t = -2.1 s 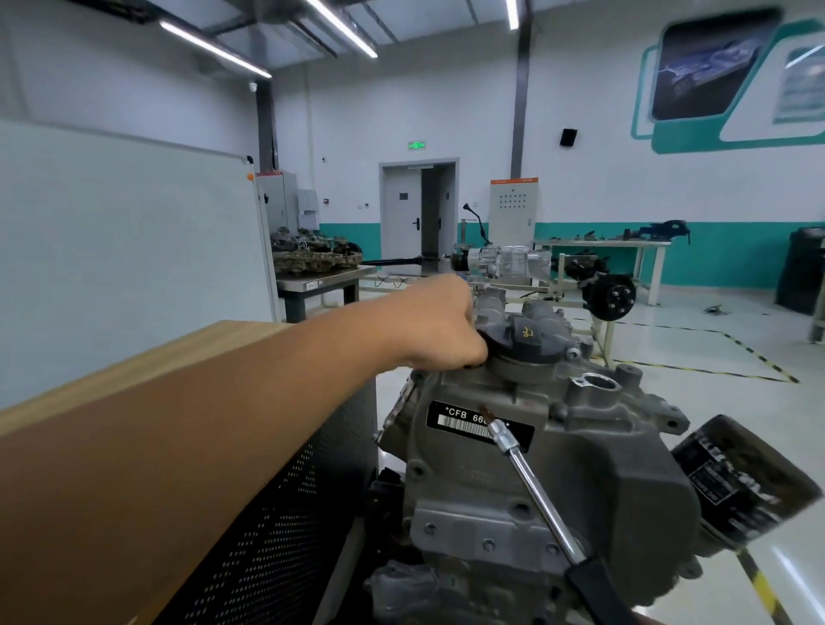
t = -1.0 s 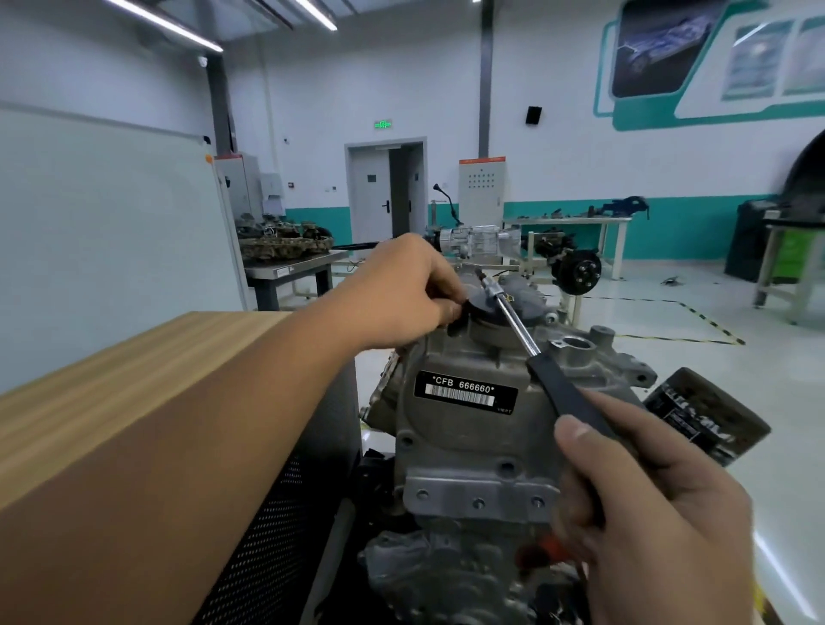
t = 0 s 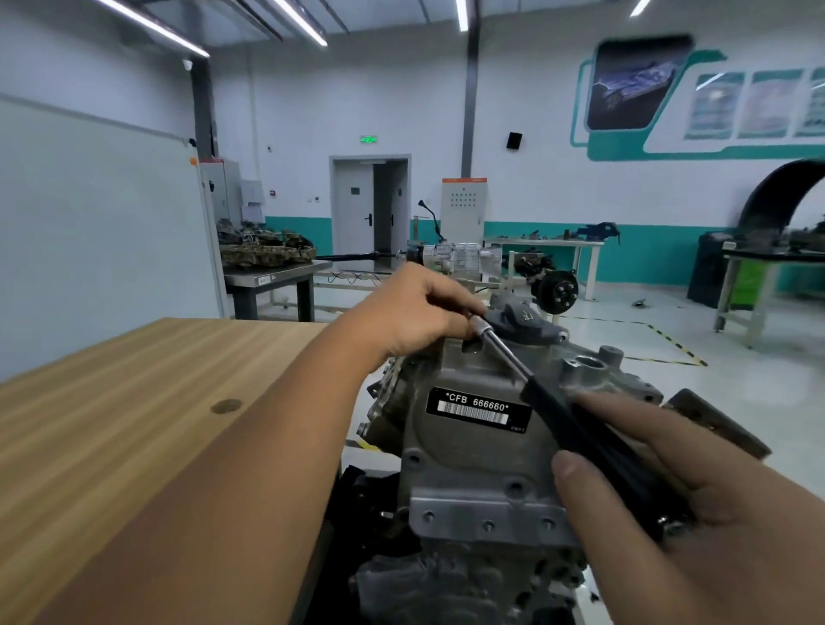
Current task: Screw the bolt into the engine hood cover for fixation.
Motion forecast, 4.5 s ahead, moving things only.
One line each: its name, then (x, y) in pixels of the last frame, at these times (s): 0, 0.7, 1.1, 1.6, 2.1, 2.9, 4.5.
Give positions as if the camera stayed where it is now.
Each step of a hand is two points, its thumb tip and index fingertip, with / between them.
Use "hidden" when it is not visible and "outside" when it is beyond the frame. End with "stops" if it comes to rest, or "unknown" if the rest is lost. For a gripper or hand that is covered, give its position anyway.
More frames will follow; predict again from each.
black-handled socket driver: (558, 381) (498, 395) (501, 401) (492, 396) (487, 396) (475, 382) (489, 413)
red-handled ratchet wrench: (583, 530) (563, 482) (565, 483) hidden hidden hidden hidden

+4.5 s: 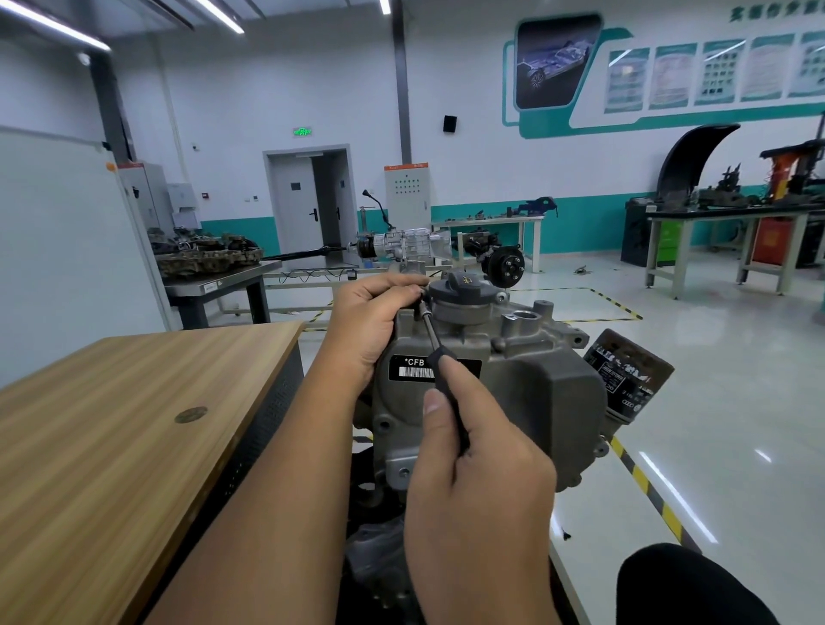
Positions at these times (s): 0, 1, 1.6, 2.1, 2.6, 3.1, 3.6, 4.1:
black-handled socket driver: (440, 361) (420, 311) (408, 338) (403, 331) (406, 340) (441, 370) (411, 362) (410, 355)
red-handled ratchet wrench: hidden (624, 443) (417, 376) (480, 378) (481, 448) (496, 426) (483, 428) (514, 403)
right hand: (428, 394)/(434, 348) (434, 374)/(422, 333) (411, 368)/(406, 332) (499, 398)/(506, 385) (499, 464)/(508, 466) (528, 417)/(526, 435) (411, 470)/(441, 441) (508, 417)/(471, 391)

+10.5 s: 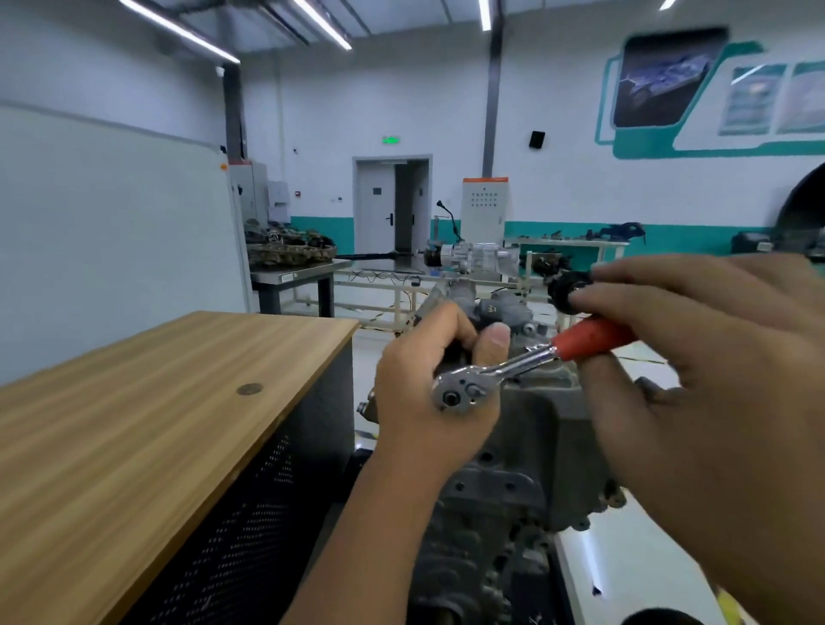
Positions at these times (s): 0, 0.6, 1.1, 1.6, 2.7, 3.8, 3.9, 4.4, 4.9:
black-handled socket driver: (454, 357) (435, 327) (431, 327) (401, 378) (453, 338) (437, 329) (429, 355) (425, 365) (420, 375)
red-handled ratchet wrench: (554, 350) (477, 443) (455, 443) (459, 476) (570, 380) (516, 422) (485, 468) (546, 348) (486, 477)
left hand: (492, 315)/(468, 356) (474, 286)/(461, 322) (462, 282)/(476, 315) (430, 321)/(422, 344) (499, 310)/(467, 349) (468, 294)/(453, 338) (454, 307)/(450, 352) (488, 300)/(464, 333) (464, 341)/(443, 376)
right hand: (606, 345)/(584, 304) (471, 498)/(478, 479) (430, 552)/(422, 513) (460, 518)/(503, 509) (630, 355)/(640, 356) (579, 448)/(592, 495) (550, 495)/(568, 544) (502, 500)/(554, 521) (485, 517)/(477, 465)

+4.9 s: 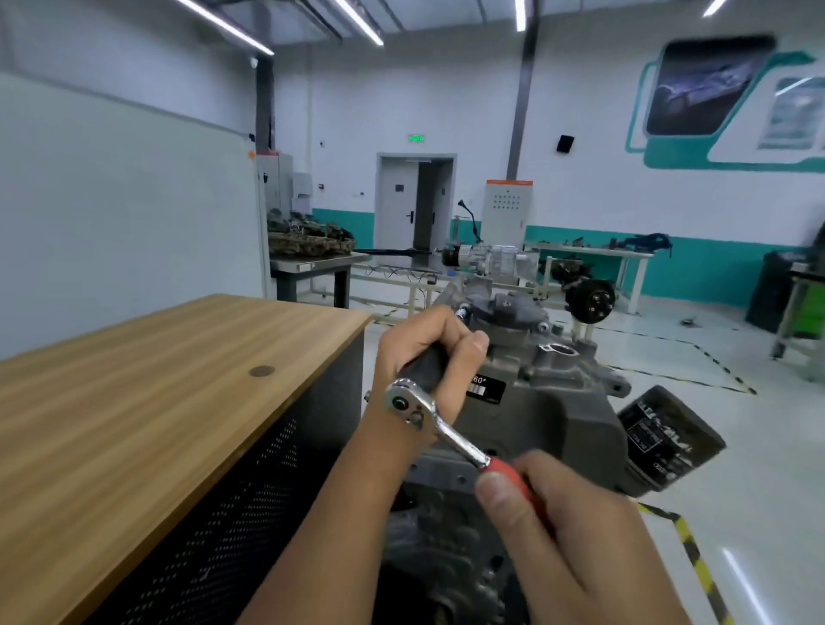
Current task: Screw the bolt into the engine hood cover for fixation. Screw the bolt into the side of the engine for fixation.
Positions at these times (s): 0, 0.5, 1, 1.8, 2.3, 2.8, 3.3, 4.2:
black-handled socket driver: (429, 363) (434, 355) (375, 423) (207, 433) outside outside outside outside
red-handled ratchet wrench: (489, 464) (526, 428) (448, 553) (288, 506) (76, 523) outside (13, 557) (16, 568)
left hand: (476, 332)/(453, 365) (473, 315)/(462, 352) (407, 367)/(421, 371) (177, 440)/(174, 442) outside outside outside outside
right hand: (485, 501)/(481, 454) (529, 434)/(546, 461) (503, 539)/(469, 562) (264, 394)/(274, 457) (36, 493)/(41, 470) outside (6, 478)/outside outside

